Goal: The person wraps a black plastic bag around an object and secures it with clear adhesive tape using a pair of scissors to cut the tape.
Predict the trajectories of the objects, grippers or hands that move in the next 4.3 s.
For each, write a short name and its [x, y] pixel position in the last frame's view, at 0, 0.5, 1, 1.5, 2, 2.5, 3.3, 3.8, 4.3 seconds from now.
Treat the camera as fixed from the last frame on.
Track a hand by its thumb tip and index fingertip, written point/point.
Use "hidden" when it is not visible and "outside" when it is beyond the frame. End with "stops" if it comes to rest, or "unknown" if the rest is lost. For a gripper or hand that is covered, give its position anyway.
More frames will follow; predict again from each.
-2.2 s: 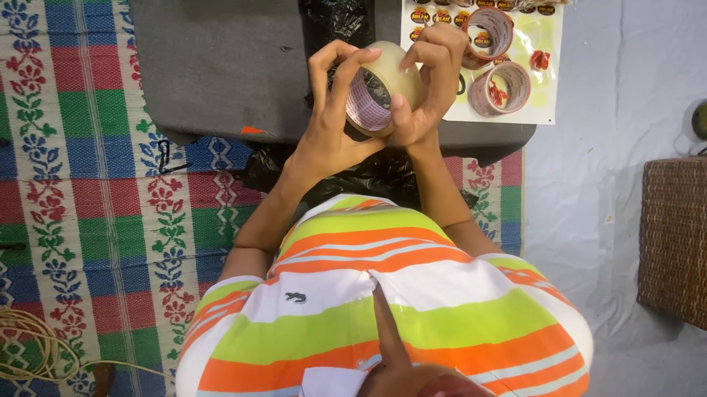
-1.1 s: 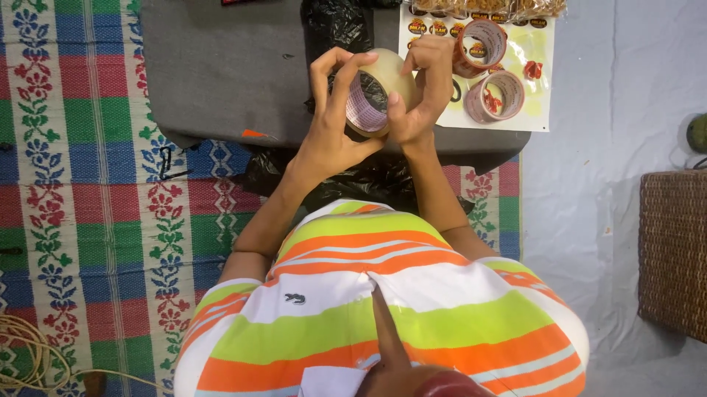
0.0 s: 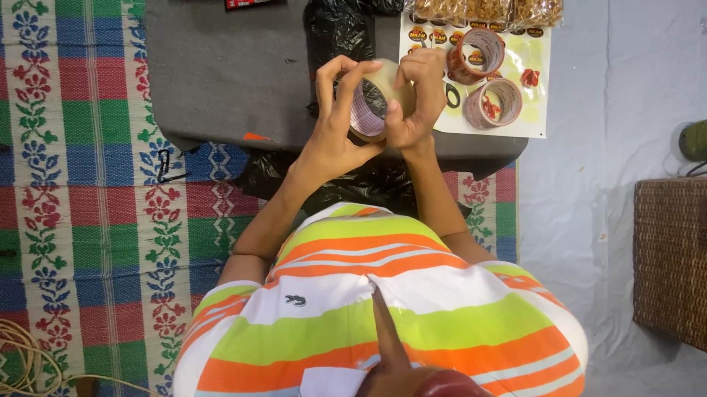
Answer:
clear tape roll: [379, 99] [369, 98] [362, 101] [356, 100] [365, 106] [356, 105] [326, 80] [310, 107] [324, 120]
left hand: [390, 138]/[375, 64] [378, 140]/[363, 57] [370, 142]/[357, 56] [366, 136]/[350, 57] [369, 144]/[369, 64] [380, 138]/[364, 64] [348, 97]/[313, 31] [329, 113]/[300, 76] [337, 103]/[330, 94]
right hand: [390, 98]/[400, 82] [389, 89]/[387, 70] [380, 85]/[380, 74] [373, 75]/[376, 69] [383, 90]/[383, 78] [378, 86]/[383, 81] [369, 106]/[373, 102] [342, 102]/[345, 94] [340, 104]/[341, 99]

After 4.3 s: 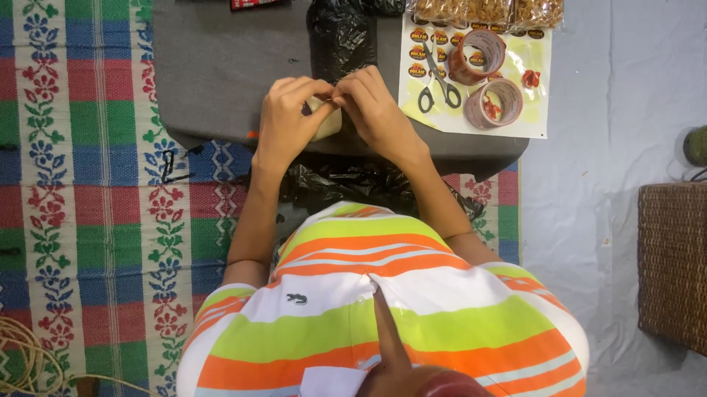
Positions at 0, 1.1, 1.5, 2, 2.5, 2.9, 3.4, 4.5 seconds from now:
clear tape roll: [323, 117] [335, 93] [316, 116] [309, 103] [304, 101] [298, 96] [297, 96] [293, 91]
black-handled scissors: [435, 78] [435, 78] [435, 78] [435, 78] [433, 75] [432, 75] [436, 79] [334, 77]
left hand: [336, 99]/[329, 91] [334, 92]/[323, 89] [316, 69]/[309, 64] [319, 52]/[309, 46] [318, 50]/[307, 45] [306, 44]/[299, 40] [303, 37]/[297, 42] [306, 50]/[300, 41]
right hand: [339, 100]/[340, 95] [346, 103]/[340, 99] [327, 126]/[321, 117] [312, 101]/[310, 102] [438, 92]/[445, 77] [430, 99]/[447, 79] [429, 105]/[448, 92] [360, 108]/[349, 69]

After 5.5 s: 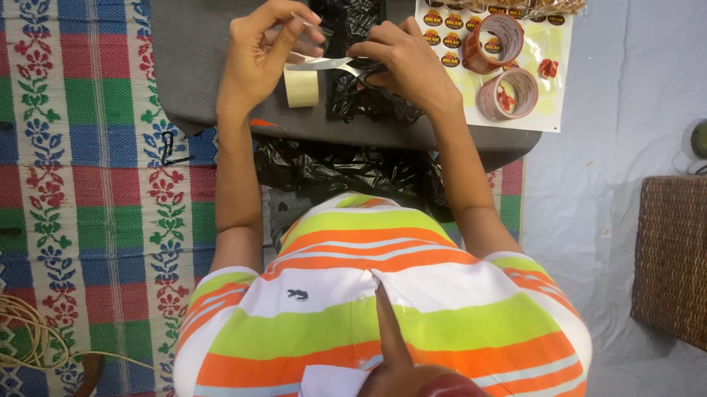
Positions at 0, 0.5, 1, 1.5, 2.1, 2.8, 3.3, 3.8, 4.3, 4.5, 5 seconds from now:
clear tape roll: [302, 82] [300, 78] [303, 75] [304, 75] [312, 67] [308, 76] [308, 76] [295, 78] [276, 72] stops
black-handled scissors: [341, 65] [343, 64] [339, 74] [340, 74] [347, 74] [443, 74] stops
black plastic bag package: [352, 32] [352, 32] [352, 32] [352, 32] [352, 32] [352, 32] [355, 52] stops
strip of clear tape: hidden hidden [307, 20] [306, 16] hidden hidden [273, 19] [273, 27] [233, 7] [265, 3] outside
left hand: [299, 22]/[315, 18] [286, 9]/[303, 4] [284, 4]/outside [287, 6]/outside [271, 1]/outside [277, 7]/outside [281, 47]/[269, 9] [282, 48]/[274, 17] [249, 36]/outside [278, 41]/outside [332, 7]/outside
right hand: [372, 84]/[353, 52] [373, 75]/[353, 52] [364, 102]/[354, 57] [358, 112]/[358, 63] [354, 111]/[366, 54] [438, 96]/[467, 75] [367, 72]/[352, 44] [320, 81]/[325, 66] [293, 67]/[307, 79] [312, 73]/[316, 72] [372, 81]/[373, 53]

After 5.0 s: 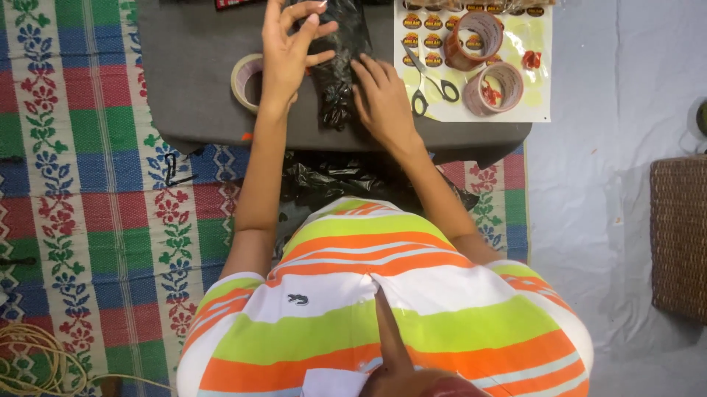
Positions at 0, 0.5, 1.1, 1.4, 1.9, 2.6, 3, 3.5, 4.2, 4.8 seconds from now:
black plastic bag package: [340, 55] [345, 67] [351, 72] [351, 72] [350, 71] [355, 73] [357, 71] [354, 71] [355, 70] [351, 66]
strip of clear tape: [315, 7] [349, 14] [371, 47] [375, 46] [375, 49] [376, 52] hidden hidden hidden hidden
left hand: [312, 19]/outside [344, 21]/outside [365, 9]/[362, 2] [373, 2]/[359, 1] [371, 10]/[360, 11] [370, 11]/[357, 11] [362, 2]/outside [368, 11]/[357, 7] [360, 10]/outside [346, 46]/[333, 11]
right hand: [357, 87]/[355, 59] [371, 76]/[378, 55] [381, 65]/[382, 74] [383, 68]/[386, 78] [386, 71]/[385, 78] [379, 80]/[397, 70] [378, 69]/[380, 43] [367, 76]/[372, 46] [373, 71]/[378, 38] [363, 48]/[369, 21]

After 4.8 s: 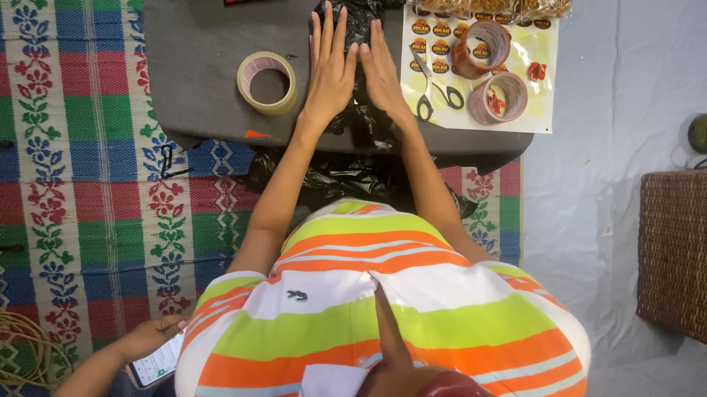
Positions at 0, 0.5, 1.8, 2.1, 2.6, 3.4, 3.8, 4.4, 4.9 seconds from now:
left hand: [353, 49]/[342, 13] [355, 67]/[343, 24] [341, 121]/[343, 112] [338, 134]/[342, 125] [346, 119]/[337, 96] [343, 123]/[348, 83] [334, 154]/[348, 126] [340, 129]/[342, 124] [336, 141]/[342, 113]
right hand: [369, 51]/[376, 24] [362, 54]/[365, 23] [354, 142]/[356, 117] [370, 140]/[357, 117] [362, 138]/[358, 117] [375, 140]/[357, 121] [369, 167]/[353, 130] [368, 150]/[369, 133] [382, 128]/[372, 117]

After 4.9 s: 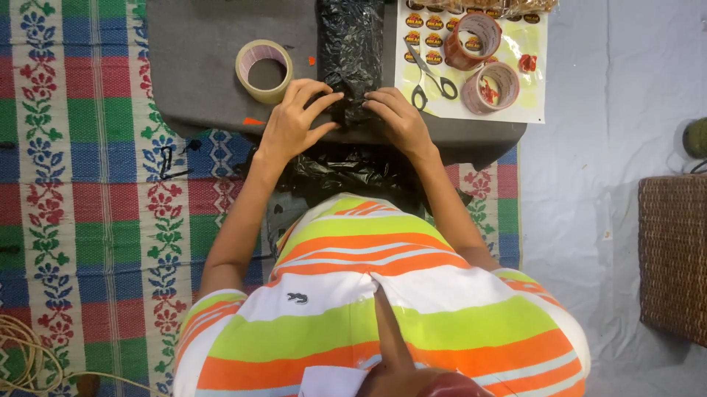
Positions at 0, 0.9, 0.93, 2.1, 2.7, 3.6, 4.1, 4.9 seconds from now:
left hand: [333, 125]/[338, 97] [340, 107]/[327, 83] [340, 108]/[328, 81] [348, 114]/[348, 108] [339, 104]/[348, 83] [336, 74]/[332, 66] [349, 92]/[338, 58] [356, 106]/[342, 69]
right hand: [379, 114]/[368, 102] [359, 117]/[351, 89] [359, 115]/[353, 88] [396, 85]/[396, 74] [387, 118]/[393, 99] [373, 108]/[376, 79] [388, 83]/[397, 50] [386, 86]/[391, 77]

